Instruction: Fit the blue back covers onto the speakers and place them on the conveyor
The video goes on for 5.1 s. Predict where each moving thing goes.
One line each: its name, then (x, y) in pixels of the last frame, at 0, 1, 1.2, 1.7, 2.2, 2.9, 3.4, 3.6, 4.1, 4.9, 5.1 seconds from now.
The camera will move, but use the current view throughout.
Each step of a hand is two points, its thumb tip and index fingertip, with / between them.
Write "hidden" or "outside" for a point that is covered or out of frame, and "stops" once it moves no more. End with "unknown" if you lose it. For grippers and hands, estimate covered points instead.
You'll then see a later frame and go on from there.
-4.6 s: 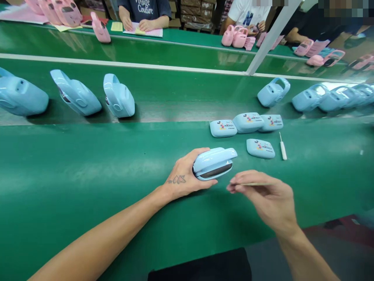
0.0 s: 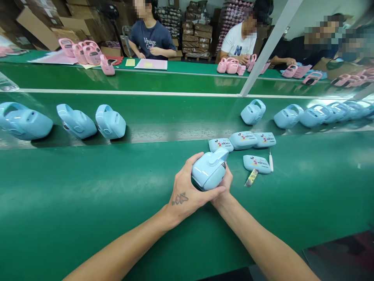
blue speaker with handle: (209, 170) (193, 161) (190, 161) (193, 165) (178, 157) (172, 163) (166, 167) stops
blue Mickey cover: hidden hidden hidden hidden (183, 154) (174, 167) (164, 168) (165, 170) (163, 171) (166, 172) (167, 172)
white screwdriver: (271, 162) (271, 162) (271, 162) (271, 162) (271, 162) (271, 149) (258, 155) (251, 158) (222, 172) (220, 177) (220, 178)
left hand: (223, 189)/(203, 154) (202, 183)/(195, 145) (197, 180)/(195, 148) (196, 182)/(201, 156) (173, 148)/(173, 141) (174, 180)/(165, 148) (171, 180)/(174, 159) (170, 183)/(175, 161) (165, 187)/(176, 165) (167, 185)/(177, 168) (167, 185)/(177, 168)
right hand: (224, 159)/(205, 159) (209, 158)/(208, 150) (201, 169)/(198, 155) (201, 175)/(197, 155) (200, 167)/(200, 153) (274, 156)/(269, 151) (184, 168)/(177, 168) (182, 169)/(177, 171) (182, 171)/(178, 173) (179, 170)/(175, 175) (179, 170)/(174, 176)

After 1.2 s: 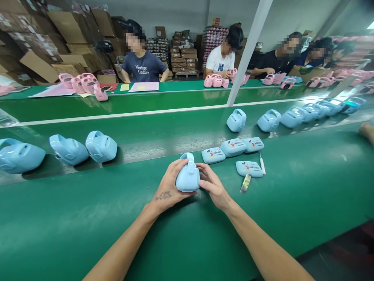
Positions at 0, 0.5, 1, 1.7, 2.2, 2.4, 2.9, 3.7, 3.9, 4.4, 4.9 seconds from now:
blue speaker with handle: (188, 175) (190, 179) (175, 172) (169, 179) (164, 184) stops
blue Mickey cover: hidden hidden (181, 168) (172, 182) (162, 185) (162, 187) (161, 188) (164, 189) stops
white screwdriver: (262, 165) (262, 165) (262, 165) (266, 152) (252, 161) (245, 165) (215, 182) (215, 188) (215, 189) (218, 186) (218, 189)
left hand: (197, 194)/(190, 161) (195, 196)/(197, 169) (169, 163)/(169, 156) (173, 196)/(161, 164) (169, 197)/(171, 174) (168, 200)/(173, 177) (164, 205)/(174, 180) (166, 203)/(176, 184) (167, 204)/(175, 184) (168, 201)/(175, 180) (169, 201)/(175, 179)
right hand: (199, 182)/(195, 168) (199, 188)/(193, 168) (197, 180)/(196, 165) (271, 159)/(266, 155) (182, 183)/(176, 183) (180, 184)/(175, 186) (180, 186)/(177, 189) (177, 186)/(174, 192) (178, 186)/(173, 192) (180, 188)/(177, 195) (179, 188)/(178, 195)

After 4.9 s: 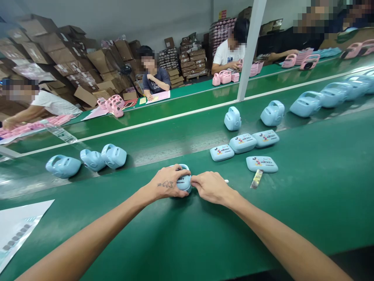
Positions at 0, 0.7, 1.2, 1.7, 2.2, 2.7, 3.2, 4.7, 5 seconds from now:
white screwdriver: (225, 181) (222, 182) (223, 183) (225, 184) (217, 181) (224, 178) (224, 182) (221, 174) (221, 174)
right hand: (194, 183)/(194, 189) (193, 183)/(193, 190) (195, 185)/(196, 192) (195, 185)/(194, 190) (188, 181)/(184, 187) (194, 183)/(192, 188) (194, 187)/(192, 190) (183, 202)/(186, 164) (176, 198)/(180, 164)

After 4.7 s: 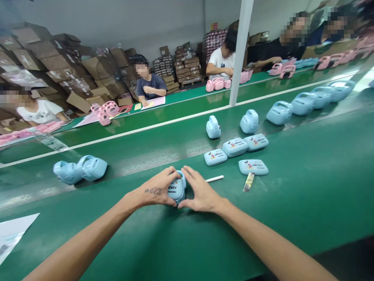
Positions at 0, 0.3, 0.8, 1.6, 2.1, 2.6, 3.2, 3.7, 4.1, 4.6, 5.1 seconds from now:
blue speaker with handle: (176, 188) (173, 189) (168, 195) (166, 188) (166, 188) (166, 188) (166, 188) (166, 188) (167, 186) (157, 175) (154, 181)
blue Mickey cover: (174, 190) (172, 185) (168, 178) (262, 146) (270, 156) (273, 159) stops
thin metal blade: (249, 183) (249, 183) (249, 183) (249, 183) (249, 183) (249, 183) (249, 183) (246, 180) (262, 166) hidden hidden
white screwdriver: (214, 179) (214, 179) (214, 179) (199, 209) (208, 203) (249, 199) (267, 167) (261, 165) stops
left hand: (174, 206)/(181, 181) (173, 198)/(182, 178) (171, 192)/(177, 169) (189, 215)/(209, 211) (199, 203)/(213, 205) (240, 195)/(251, 194) (218, 186)/(218, 188) (154, 199)/(148, 171) (165, 198)/(160, 173) (150, 175)/(154, 165) (149, 175)/(156, 170)
right hand: (177, 210)/(179, 171) (169, 207)/(174, 171) (171, 213)/(174, 175) (270, 161)/(262, 157) (281, 149)/(277, 151) (240, 193)/(234, 199) (269, 172)/(262, 165) (255, 186)/(238, 182) (260, 170)/(252, 162) (243, 161)/(237, 151) (219, 165)/(204, 158)

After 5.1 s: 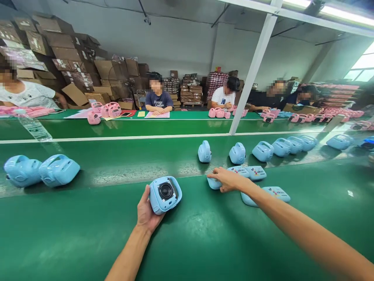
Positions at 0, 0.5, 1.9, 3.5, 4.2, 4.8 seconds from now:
blue speaker with handle: (165, 194) (165, 195) (164, 196) hidden (177, 192) (186, 205)
blue Mickey cover: hidden hidden hidden (219, 182) (212, 188) (200, 198)
blue Mickey cover: (214, 182) (213, 182) (213, 183) (190, 183) (197, 184) (197, 184)
right hand: (223, 189)/(208, 178) (224, 190)/(207, 181) (224, 190)/(207, 181) (193, 192)/(187, 173) (218, 182)/(202, 183) (201, 211)/(198, 190)

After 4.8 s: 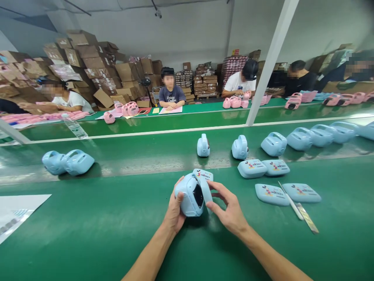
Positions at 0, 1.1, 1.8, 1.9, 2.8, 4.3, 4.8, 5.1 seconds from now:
blue speaker with handle: (189, 195) (198, 200) (198, 200) (197, 199) (199, 201) (198, 205) stops
blue Mickey cover: (205, 190) (199, 202) (192, 200) (190, 198) (194, 200) (206, 208) stops
left hand: (181, 190)/(184, 178) (193, 190)/(196, 184) (185, 192)/(197, 186) (182, 189)/(197, 183) (186, 192)/(197, 188) (205, 202)/(194, 186) (208, 202)/(196, 186) (208, 202)/(196, 186)
right hand: (206, 202)/(205, 182) (202, 221)/(200, 186) (204, 227)/(208, 178) (204, 225)/(207, 178) (201, 221)/(201, 183) (203, 229)/(199, 191) stops

